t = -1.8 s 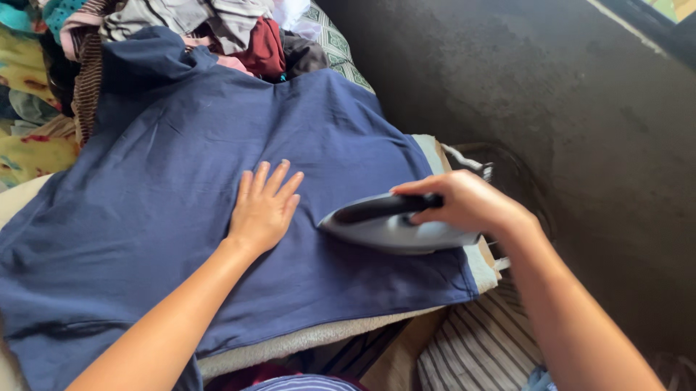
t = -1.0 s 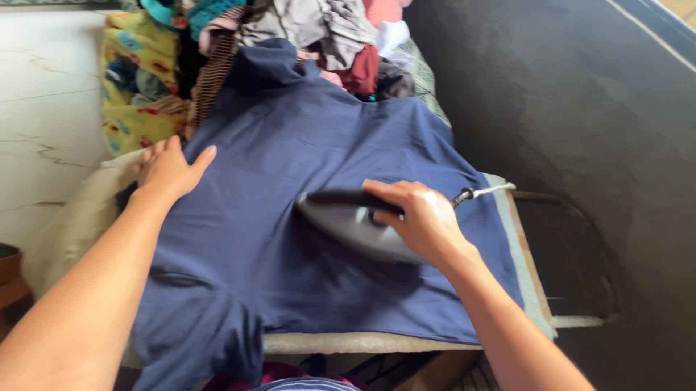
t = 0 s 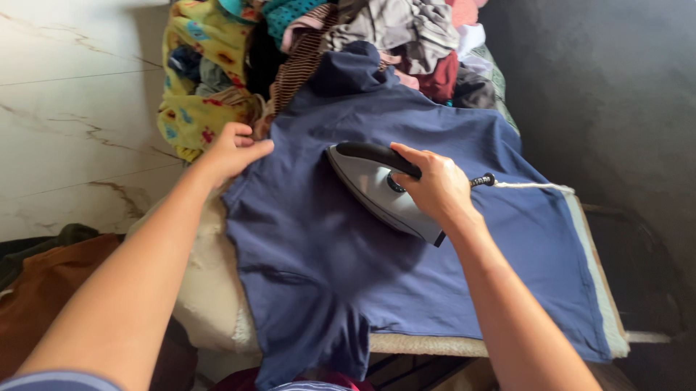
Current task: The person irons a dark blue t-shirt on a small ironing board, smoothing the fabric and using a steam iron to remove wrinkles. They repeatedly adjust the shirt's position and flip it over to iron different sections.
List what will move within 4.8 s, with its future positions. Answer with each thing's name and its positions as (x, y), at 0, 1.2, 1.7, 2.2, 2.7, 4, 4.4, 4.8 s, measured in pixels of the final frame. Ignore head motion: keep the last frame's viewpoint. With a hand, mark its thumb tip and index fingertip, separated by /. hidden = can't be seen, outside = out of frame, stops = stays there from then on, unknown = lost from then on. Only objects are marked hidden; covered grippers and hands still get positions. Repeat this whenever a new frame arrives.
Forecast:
gray iron with black handle: (386, 192) (318, 256) (320, 260) (377, 232) (354, 266) (361, 297) (353, 302) (340, 309)
dark blue t-shirt: (375, 223) (394, 195) (398, 191) (400, 182) (412, 190) (408, 199) stops
left hand: (269, 145)/(246, 129) (242, 164)/(209, 137) (243, 159)/(216, 135) (265, 171)/(267, 171) (287, 153)/(280, 137) (281, 214)/(267, 212) (279, 200)/(271, 197) (294, 235)/(264, 236)
right hand: (394, 179)/(393, 144) (332, 252)/(305, 214) (337, 255)/(308, 217) (387, 230)/(386, 183) (362, 259)/(352, 212) (363, 291)/(358, 231) (373, 308)/(343, 257) (373, 319)/(328, 276)

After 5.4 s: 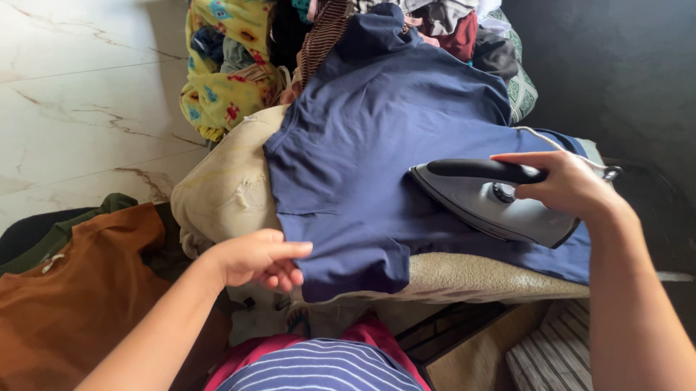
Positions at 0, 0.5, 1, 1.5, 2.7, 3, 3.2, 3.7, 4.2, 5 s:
gray iron with black handle: (495, 201) (384, 169) (450, 172) (355, 126) (537, 181) (530, 181) (529, 181) (520, 244) (463, 195) (495, 165)
dark blue t-shirt: (413, 163) (419, 192) (406, 180) (410, 177) (411, 175) (403, 173) (411, 176) (428, 178) stops
left hand: (307, 247)/(293, 265) (279, 134)/(261, 139) (271, 132)/(262, 138) (278, 139)/(270, 138) (515, 277)/(525, 256) (536, 275)/(538, 277) (546, 286)/(551, 286) (414, 191)/(413, 189) (348, 184)/(346, 166) (344, 184)/(341, 167)
right hand: (517, 200)/(499, 157) (400, 163)/(378, 128) (467, 163)/(450, 126) (367, 110)/(349, 77) (554, 174)/(545, 138) (545, 174)/(543, 146) (545, 171)/(547, 152) (538, 232)/(535, 218) (478, 182)/(475, 168) (519, 144)/(509, 130)

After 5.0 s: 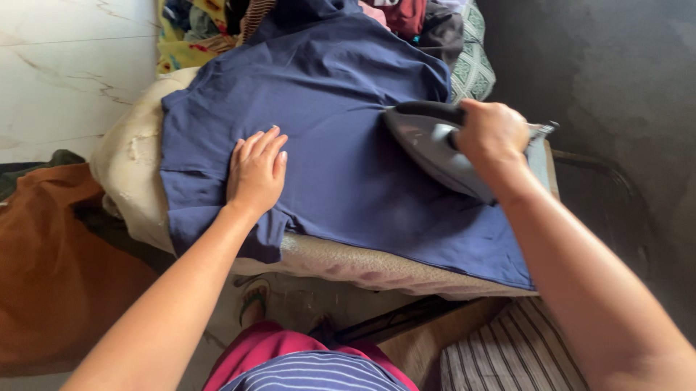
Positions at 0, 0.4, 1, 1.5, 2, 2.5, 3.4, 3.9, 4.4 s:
gray iron with black handle: (444, 147) (494, 226) (525, 174) (488, 243) (333, 162) (287, 132) (265, 73) (256, 111) (445, 139)
dark blue t-shirt: (332, 152) (332, 152) (332, 152) (332, 152) (332, 152) (332, 152) (356, 147) (361, 148) (346, 155)
left hand: (283, 155)/(283, 139) (366, 181)/(372, 164) (383, 191)/(387, 171) (366, 191)/(365, 163) (253, 167)/(235, 137) (222, 157)/(204, 132) (213, 110)/(218, 124) (205, 113)/(208, 132) (243, 133)/(225, 98)
right hand: (467, 125)/(459, 110) (504, 217)/(508, 200) (538, 164)/(539, 149) (500, 238)/(498, 217) (353, 147)/(351, 131) (317, 121)/(314, 109) (308, 69)/(303, 61) (303, 121)/(300, 104) (477, 144)/(480, 122)

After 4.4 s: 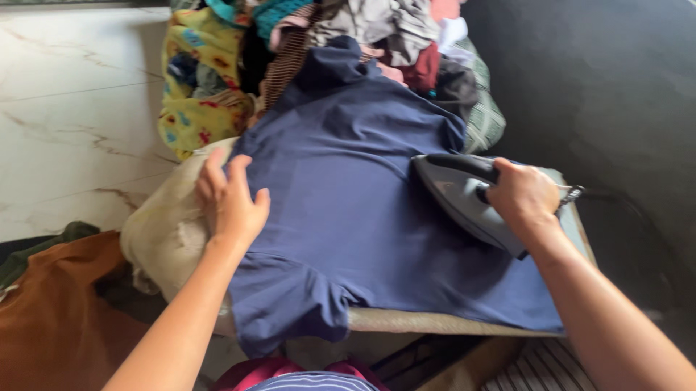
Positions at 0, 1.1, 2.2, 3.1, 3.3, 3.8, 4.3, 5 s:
gray iron with black handle: (474, 200) (617, 251) (642, 257) stops
dark blue t-shirt: (364, 206) (364, 206) (364, 206) (381, 204) (388, 210) (400, 264) (393, 248) (381, 240)
left hand: (262, 194)/(244, 164) (478, 245)/(477, 223) (403, 223)/(396, 201) (225, 187)/(190, 191) (222, 199)/(204, 200) (199, 293)/(185, 283) (240, 205)/(213, 194) (262, 156)/(238, 153)
right hand: (494, 190)/(494, 167) (642, 243)/(643, 236) (538, 245)/(555, 251) (568, 235)/(559, 234) (592, 239)/(578, 237) (603, 353)/(599, 346) (595, 278)/(585, 284) (529, 188)/(541, 185)

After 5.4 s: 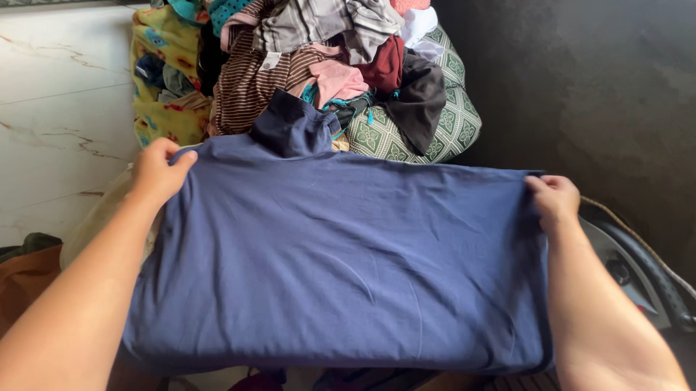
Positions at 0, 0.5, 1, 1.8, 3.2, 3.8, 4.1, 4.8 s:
gray iron with black handle: (622, 274) (622, 274) (622, 274) (613, 265) (518, 239) (439, 225) (405, 193) (346, 211)
dark blue t-shirt: (337, 255) (338, 256) (338, 256) (332, 225) (325, 254) (325, 254) (325, 254) (339, 255)
left hand: (199, 158)/(183, 156) (293, 180)/(289, 170) (316, 163)/(312, 163) (548, 198)/(532, 173) (400, 189)/(398, 182) (339, 188)/(338, 164) (294, 181)/(280, 153) (214, 177)/(199, 169)
right hand: (525, 181)/(533, 183) (441, 175)/(448, 167) (360, 187)/(360, 181) (608, 249)/(640, 230) (532, 231)/(520, 197) (454, 211)/(447, 189) (418, 179)/(416, 164) (370, 197)/(360, 177)

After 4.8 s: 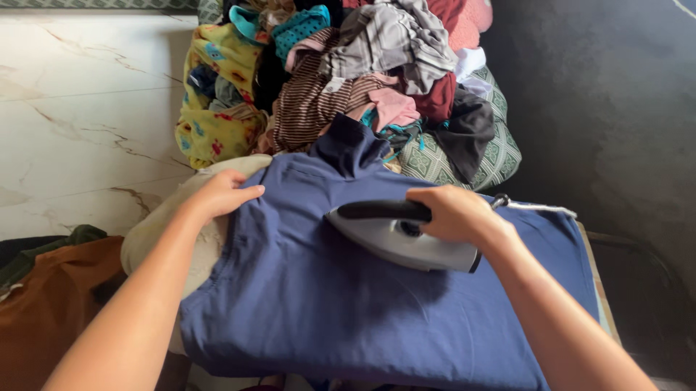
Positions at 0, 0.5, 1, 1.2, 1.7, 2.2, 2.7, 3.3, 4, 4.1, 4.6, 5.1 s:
gray iron with black handle: (402, 235) (320, 197) (282, 197) (299, 247) (386, 223) (436, 232) (414, 241) (325, 223) (348, 271) (346, 260) (399, 257) (368, 212)
dark blue t-shirt: (375, 277) (384, 275) (387, 275) (392, 283) (381, 272) (383, 277) (401, 309) (407, 295) (414, 301) (414, 301) (410, 304) (414, 296)
left hand: (263, 190)/(247, 180) (243, 171)/(235, 189) (240, 172)/(232, 177) (242, 172)/(231, 178) (256, 170)/(246, 179) (294, 159)/(284, 163) (304, 296)/(287, 266) (295, 290)/(277, 279) (291, 284)/(269, 280) (294, 286)/(276, 282) (318, 192)/(307, 180) (303, 178)/(299, 173)
right hand: (421, 223)/(411, 204) (348, 188)/(341, 171) (318, 188)/(311, 170) (337, 232)/(325, 218) (418, 212)/(424, 183) (460, 222)/(467, 197) (436, 226)/(437, 195) (354, 205)/(352, 186) (382, 254)/(368, 229) (377, 241)/(372, 222) (401, 249)/(422, 240) (375, 204)/(399, 197)

